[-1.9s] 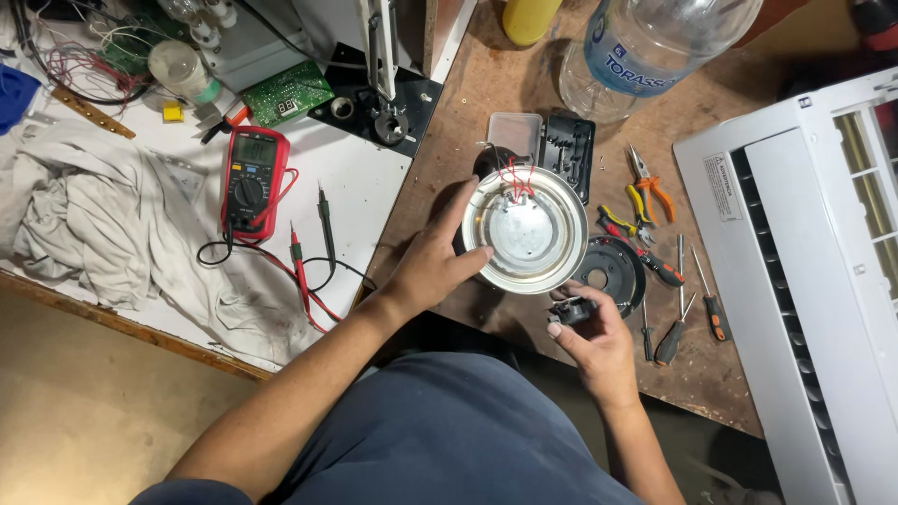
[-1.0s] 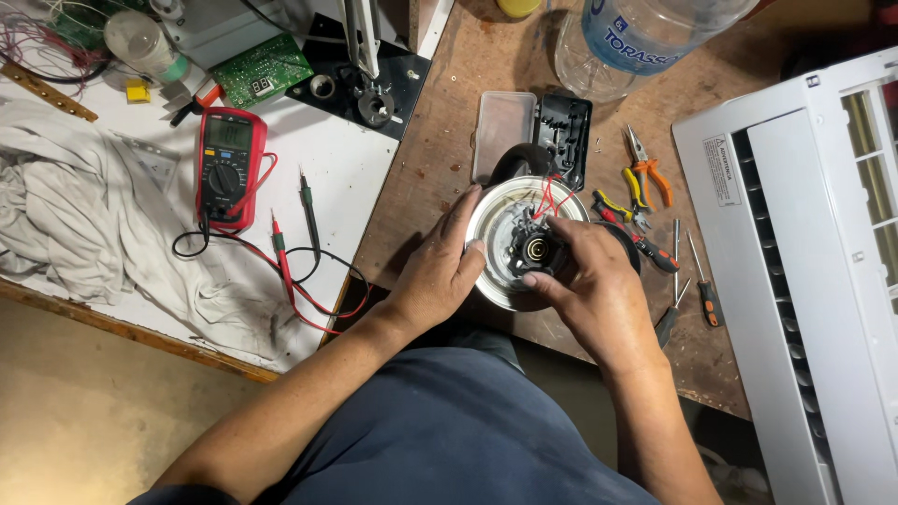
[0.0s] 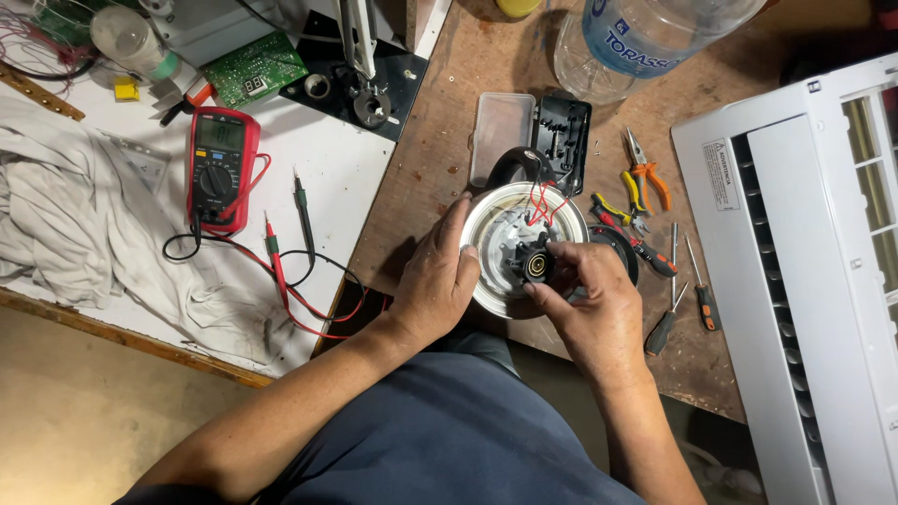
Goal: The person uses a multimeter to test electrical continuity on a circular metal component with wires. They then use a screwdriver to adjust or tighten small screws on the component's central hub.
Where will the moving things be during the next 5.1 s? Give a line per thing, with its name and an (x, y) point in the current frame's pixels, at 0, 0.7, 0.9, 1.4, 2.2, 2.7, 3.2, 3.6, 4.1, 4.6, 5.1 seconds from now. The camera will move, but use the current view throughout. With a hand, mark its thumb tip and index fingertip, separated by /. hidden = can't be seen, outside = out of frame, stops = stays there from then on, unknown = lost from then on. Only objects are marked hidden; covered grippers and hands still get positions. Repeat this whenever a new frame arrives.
black round kettle connector: (533, 262) (529, 257) (533, 259) (532, 258) (531, 259) (530, 256) (530, 262) (527, 262) (526, 261) (523, 251) (513, 244)
left hand: (470, 252)/(466, 196) (471, 251)/(468, 198) (469, 250)/(467, 198) (470, 251)/(466, 199) (466, 252)/(462, 201) (471, 256)/(466, 204) (471, 257)/(464, 203) (471, 254)/(466, 199) (471, 255)/(467, 198) (468, 246)/(461, 189) (521, 264)/(523, 220)
right hand: (531, 287)/(554, 243) (512, 283)/(554, 244) (530, 279)/(545, 233) (515, 281)/(561, 257) (519, 279)/(554, 246) (521, 272)/(555, 243) (518, 279)/(549, 255) (517, 281)/(549, 258) (516, 281)/(548, 260) (520, 292)/(580, 224) (515, 288)/(564, 220)

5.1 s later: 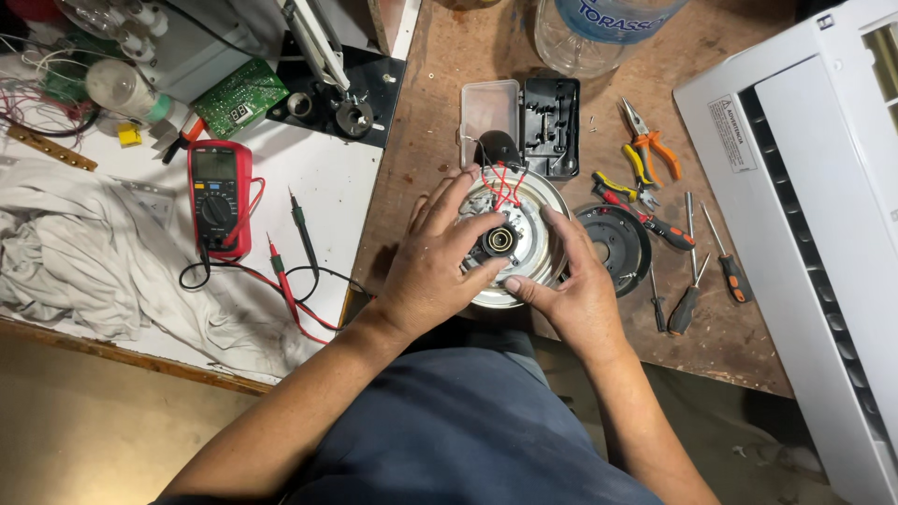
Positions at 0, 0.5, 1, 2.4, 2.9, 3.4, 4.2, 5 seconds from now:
black round kettle connector: (498, 240) (500, 236) (499, 228) (497, 224) (501, 222) (512, 221) stops
left hand: (507, 259)/(501, 215) (515, 253)/(504, 212) (512, 235)/(453, 155) (520, 221)/(432, 158) (513, 222)/(424, 163) (523, 223)/(432, 163) (524, 217)/(435, 167) (528, 223)/(439, 168)
right hand: (505, 284)/(549, 209) (505, 281)/(546, 208) (507, 275)/(540, 197) (630, 232)/(623, 224) (634, 222)/(636, 222) (543, 245)/(545, 239) (543, 240)/(542, 250) (543, 248)/(552, 254)

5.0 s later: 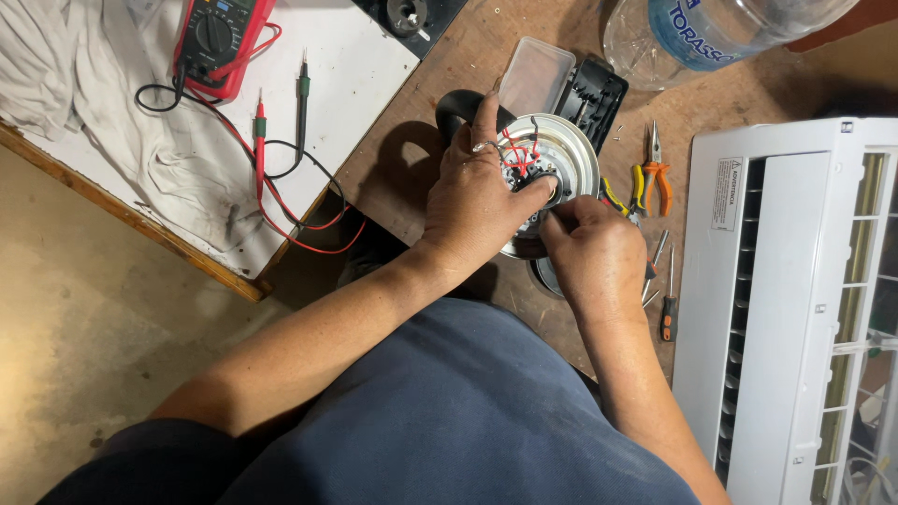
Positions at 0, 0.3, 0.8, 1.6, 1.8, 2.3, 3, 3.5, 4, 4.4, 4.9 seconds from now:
steel electric kettle with open base and red wires: (535, 184) (534, 181) (526, 175) (524, 161) stops
black round kettle connector: (539, 184) (539, 181) (530, 174) (521, 157) (520, 159) (522, 162) (521, 163) (520, 158) (525, 165) stops
red and black screwdriver: (611, 208) (611, 208) (611, 208) (611, 208) (611, 208) (611, 208) (624, 213) (634, 218) (650, 199) (618, 178) (597, 174)
black and orange screwdriver: (651, 258) (651, 258) (651, 258) (652, 259) (652, 259) (685, 270) (627, 294) stops
left hand: (551, 186)/(492, 94) (550, 182)/(486, 94) (528, 184)/(451, 96) (517, 175)/(532, 142) (517, 178)/(535, 144) (520, 180)/(537, 144) (518, 180)/(536, 146) (523, 179)/(534, 142) (527, 186)/(537, 150) stops
right hand: (551, 217)/(554, 227) (555, 232)/(554, 217) (533, 244)/(594, 175) (629, 247)/(659, 217) (648, 278)/(666, 271) (656, 280)/(674, 274) (601, 194)/(604, 198) (678, 185)/(682, 196) (683, 186)/(684, 173) (642, 184)/(672, 155) (611, 177)/(631, 148)

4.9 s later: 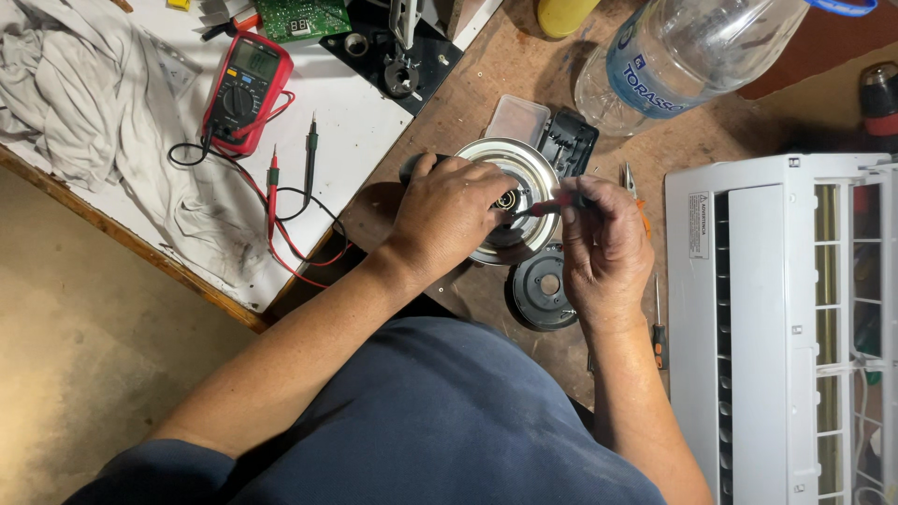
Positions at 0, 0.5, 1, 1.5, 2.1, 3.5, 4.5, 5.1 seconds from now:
red and black screwdriver: (553, 205) (540, 217) (529, 229) (521, 231) (529, 233) (571, 221) (508, 129) (497, 120)
left hand: (503, 218)/(511, 189) (492, 220)/(512, 190) (504, 220)/(520, 191) (513, 225)/(524, 195) (521, 228)/(527, 197) (519, 225)/(521, 191) (512, 219)/(524, 185) (510, 215)/(522, 191)
right hand: (568, 207)/(582, 183) (550, 206)/(555, 175) (552, 218)/(542, 194) (555, 214)/(550, 180) (552, 213)/(556, 170) (589, 212)/(608, 209) (546, 233)/(537, 224) (553, 230)/(575, 211)

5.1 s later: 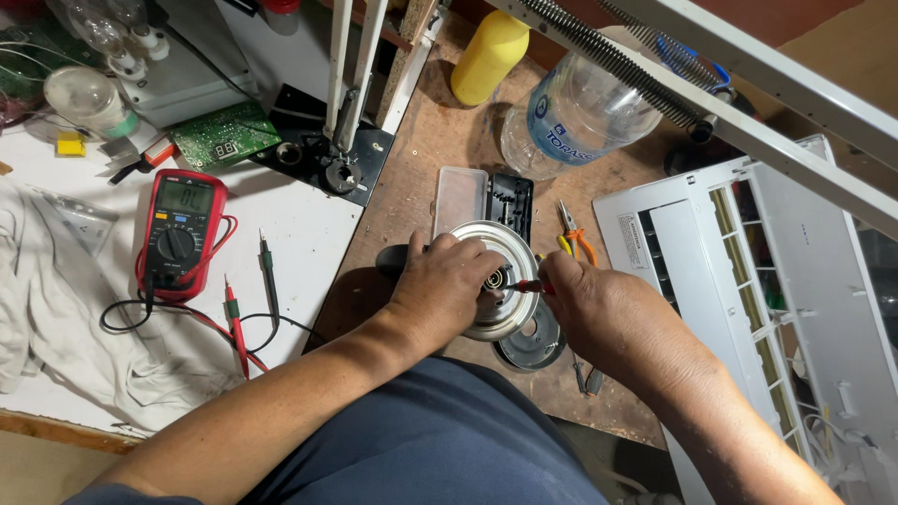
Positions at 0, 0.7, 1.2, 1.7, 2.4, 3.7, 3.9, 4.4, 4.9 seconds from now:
right hand: (548, 311)/(560, 288) (532, 290)/(546, 267) (536, 294)/(533, 274) (539, 284)/(550, 260) (537, 288)/(544, 251) (538, 304)/(547, 267) (529, 283)/(558, 269) (549, 294)/(538, 263) (532, 284)/(555, 276)

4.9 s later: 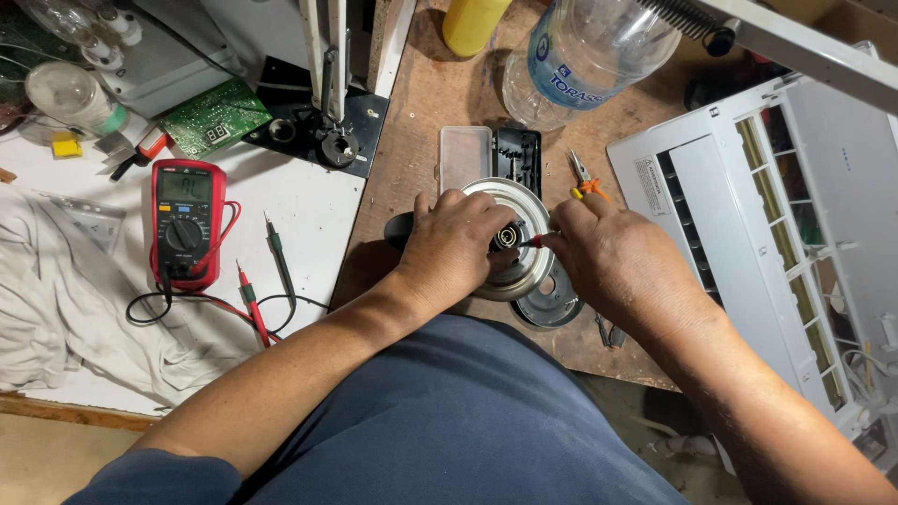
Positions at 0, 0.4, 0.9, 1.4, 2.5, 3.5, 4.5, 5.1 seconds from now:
black round kettle connector: (507, 236) (505, 231) (504, 229) (507, 233) (511, 232) (501, 235) (513, 244) (508, 256)
red and black screwdriver: (539, 241) (547, 235) (544, 235) (543, 237) (547, 242) (593, 246) (557, 264) (561, 270)
left hand: (514, 252)/(508, 224) (513, 251)/(507, 217) (512, 248)/(507, 215) (501, 251)/(508, 222) (520, 251)/(515, 219) (508, 250)/(504, 223) (520, 263)/(533, 233) (527, 247)/(525, 239)
right hand: (543, 240)/(566, 228) (554, 245)/(590, 234) (548, 241)/(599, 208) (544, 245)/(596, 222) (555, 247)/(575, 241) (600, 259)/(600, 238) (586, 265)/(564, 258) (578, 286)/(584, 259)

